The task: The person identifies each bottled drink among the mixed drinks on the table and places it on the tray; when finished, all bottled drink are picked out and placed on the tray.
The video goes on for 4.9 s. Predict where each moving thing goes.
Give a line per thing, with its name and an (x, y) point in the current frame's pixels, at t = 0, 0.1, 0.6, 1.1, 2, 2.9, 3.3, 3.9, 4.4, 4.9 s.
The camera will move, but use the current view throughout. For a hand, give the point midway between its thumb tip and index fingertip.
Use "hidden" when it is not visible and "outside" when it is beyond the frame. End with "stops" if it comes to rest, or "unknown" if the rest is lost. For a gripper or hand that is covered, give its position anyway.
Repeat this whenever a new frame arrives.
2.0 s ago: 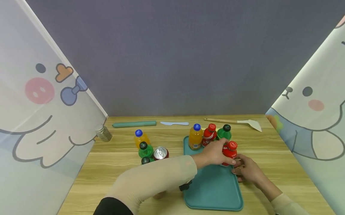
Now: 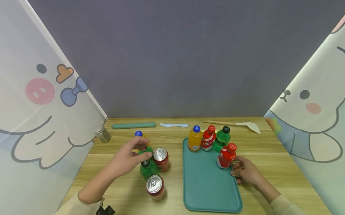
green soda bottle: (149, 170) (149, 170) (149, 170) (148, 171) (148, 170) (146, 171) (144, 172) (139, 169) (144, 157) (178, 151)
left hand: (148, 151) (146, 153) (142, 163) (145, 169) (146, 171) (145, 172) (142, 172) (134, 165) (138, 154) (178, 148)

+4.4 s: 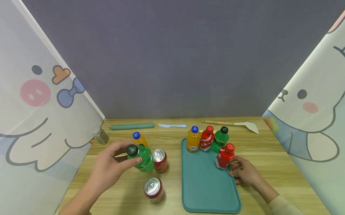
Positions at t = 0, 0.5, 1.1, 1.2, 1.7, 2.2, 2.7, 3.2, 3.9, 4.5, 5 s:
green soda bottle: (141, 159) (176, 153) (201, 156) (203, 157) (210, 156) stops
left hand: (136, 156) (176, 149) (207, 151) (210, 151) (217, 152) (218, 153) (218, 154) (213, 152) (182, 145) (146, 144) (139, 149)

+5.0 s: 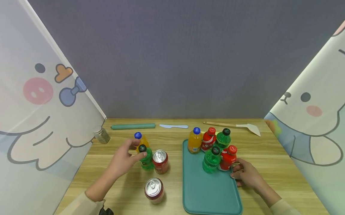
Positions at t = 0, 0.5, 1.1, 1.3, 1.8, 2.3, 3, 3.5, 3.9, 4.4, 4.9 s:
green soda bottle: (146, 158) (146, 158) (144, 161) (144, 162) (140, 160) (141, 148) (170, 146) (186, 152) (192, 157) (195, 158) (196, 160)
left hand: (141, 149) (142, 153) (142, 158) (141, 159) (135, 155) (137, 143) (171, 140) (190, 146) (198, 152) (201, 156) (201, 159)

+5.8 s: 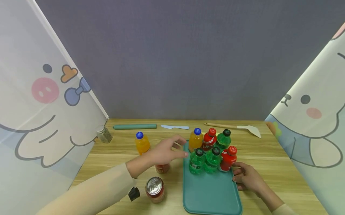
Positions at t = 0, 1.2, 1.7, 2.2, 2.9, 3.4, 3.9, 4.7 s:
orange drink bottle with blue cap: (143, 145) (143, 145) (143, 145) (143, 145) (141, 147) (140, 147) (140, 146) (154, 146)
left hand: (187, 151) (139, 134) (139, 138) (141, 140) (138, 142) (136, 141) (135, 138) (151, 139)

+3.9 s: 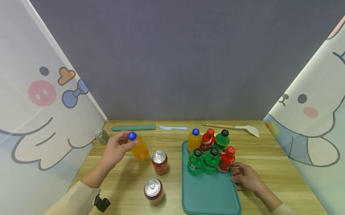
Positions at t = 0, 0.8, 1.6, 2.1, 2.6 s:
orange drink bottle with blue cap: (138, 147) (152, 147) (192, 168) (209, 184) (211, 188)
left hand: (133, 140) (149, 140) (197, 164) (218, 183) (219, 189)

